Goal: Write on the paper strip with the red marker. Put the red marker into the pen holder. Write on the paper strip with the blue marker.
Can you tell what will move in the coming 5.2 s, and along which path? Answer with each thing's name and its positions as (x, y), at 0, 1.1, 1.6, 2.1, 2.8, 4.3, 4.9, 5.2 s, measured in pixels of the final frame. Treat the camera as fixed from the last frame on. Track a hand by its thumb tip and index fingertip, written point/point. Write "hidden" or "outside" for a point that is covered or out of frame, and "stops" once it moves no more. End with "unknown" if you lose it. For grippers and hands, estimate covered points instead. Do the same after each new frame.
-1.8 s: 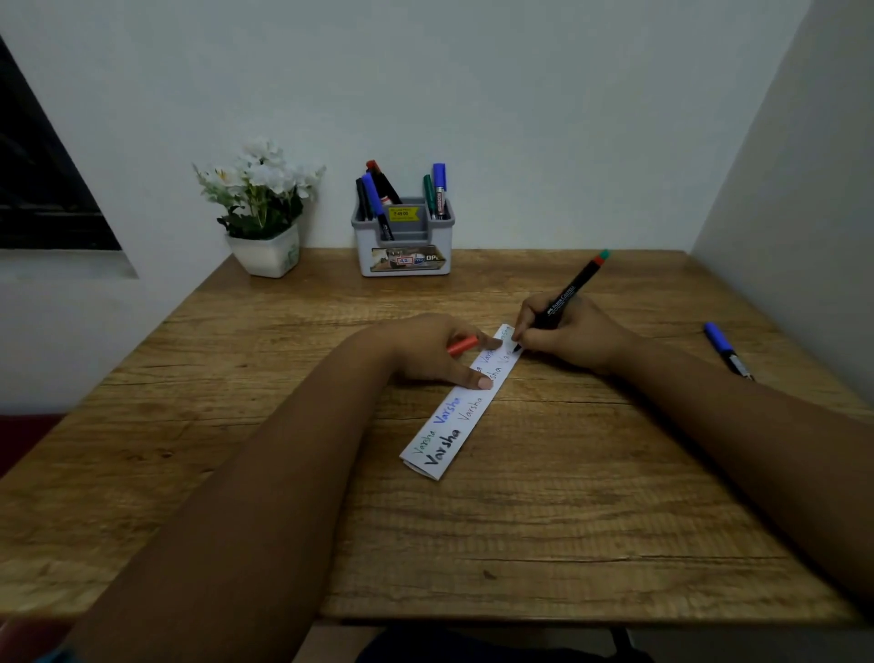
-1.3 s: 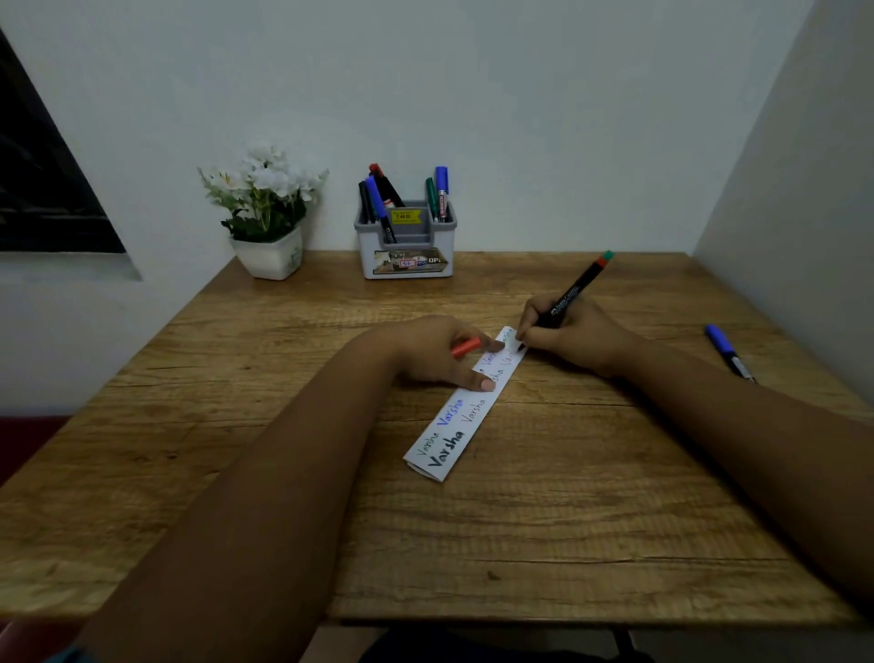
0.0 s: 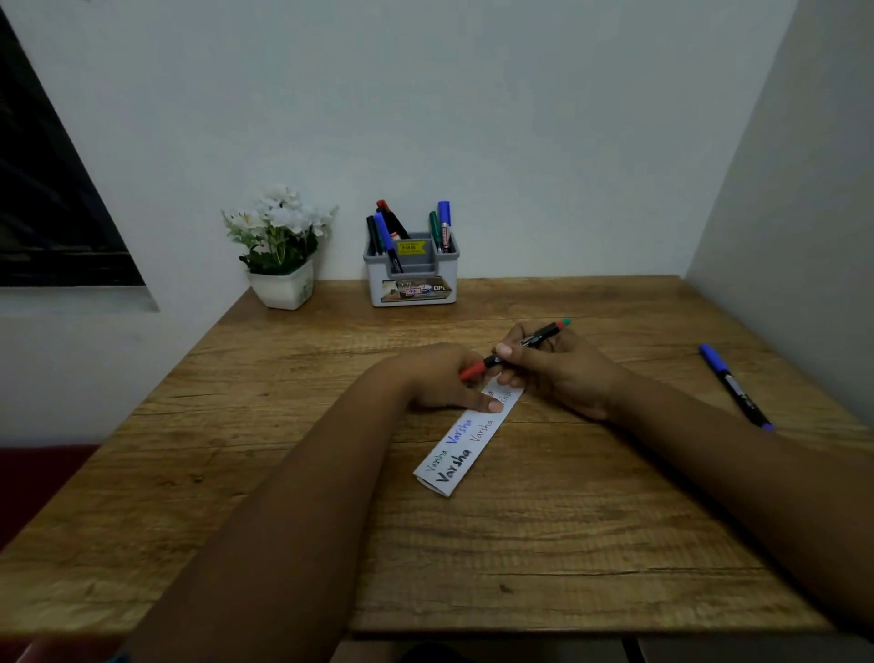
red marker with black barrel: (524, 344) (461, 235) (438, 236) stops
red marker cap: (472, 370) hidden (437, 221) stops
blue marker with black barrel: (735, 387) hidden hidden (739, 395) (568, 369) (564, 332) stops
blue marker cap: (713, 358) hidden hidden (711, 358) (517, 370) (484, 354) stops
left hand: (503, 403)/(478, 391) (493, 394)/(503, 361) (490, 395)/(503, 360) (490, 389)/(514, 373) (501, 394)/(507, 390) (496, 393)/(494, 359) stops
right hand: (501, 347)/(498, 354) (458, 227)/(472, 212) (481, 218)/(465, 190) (707, 388)/(740, 372) (527, 369)/(569, 374) (522, 366)/(517, 366) stops

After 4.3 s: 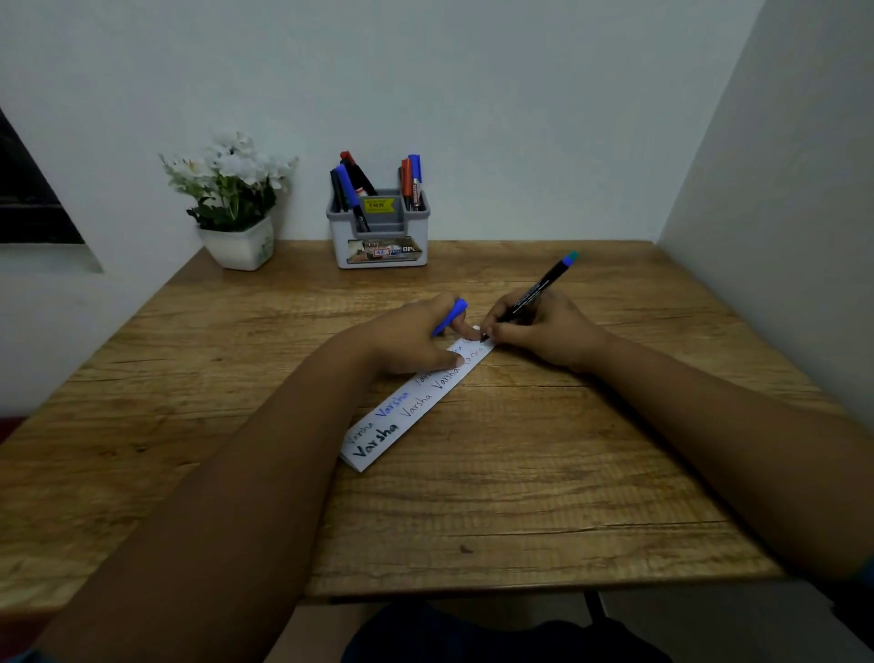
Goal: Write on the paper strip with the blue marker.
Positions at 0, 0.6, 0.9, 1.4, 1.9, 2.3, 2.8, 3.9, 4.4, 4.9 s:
blue marker with black barrel: (533, 293) (539, 289) (537, 290) (536, 291) (540, 287) (564, 276) (538, 289) (507, 307) (513, 340) (458, 221)
blue marker cap: (451, 316) (451, 317) (452, 318) (452, 318) (452, 318) (450, 318) (451, 320) (461, 335) (457, 350) (421, 192)
white paper strip with writing: (421, 394) (422, 394) (422, 394) (422, 394) (422, 394) (422, 394) (422, 394) (416, 394) (424, 389) (407, 364)
left hand: (464, 357)/(463, 323) (462, 359)/(465, 328) (461, 360)/(463, 326) (462, 359)/(464, 326) (463, 359)/(464, 327) (463, 357)/(466, 327) (462, 359)/(465, 329) (462, 360)/(466, 333) (461, 365)/(460, 334) (429, 344)/(432, 328)
right hand: (492, 330)/(486, 330) (494, 325)/(490, 326) (496, 327)/(490, 326) (495, 326)/(489, 327) (497, 325)/(493, 326) (510, 297)/(515, 291) (519, 279)/(512, 291) (459, 318)/(473, 333) (526, 294)/(477, 336) (488, 217)/(473, 232)

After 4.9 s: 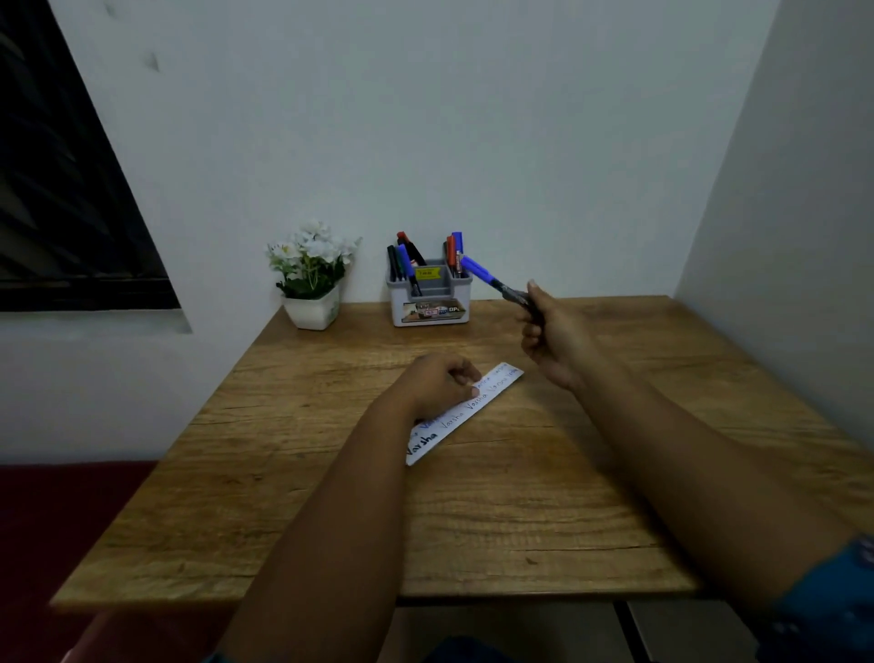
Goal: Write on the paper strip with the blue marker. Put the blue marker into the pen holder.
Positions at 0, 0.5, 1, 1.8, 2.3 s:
blue marker with black barrel: (505, 290) (445, 247) (409, 271) (414, 277) (414, 277)
blue marker cap: (477, 269) (446, 221) (403, 256) stops
right hand: (528, 285)/(515, 297) (445, 274)/(448, 258) (435, 282)/(406, 228) (495, 378)/(521, 357) (489, 388)/(516, 360)

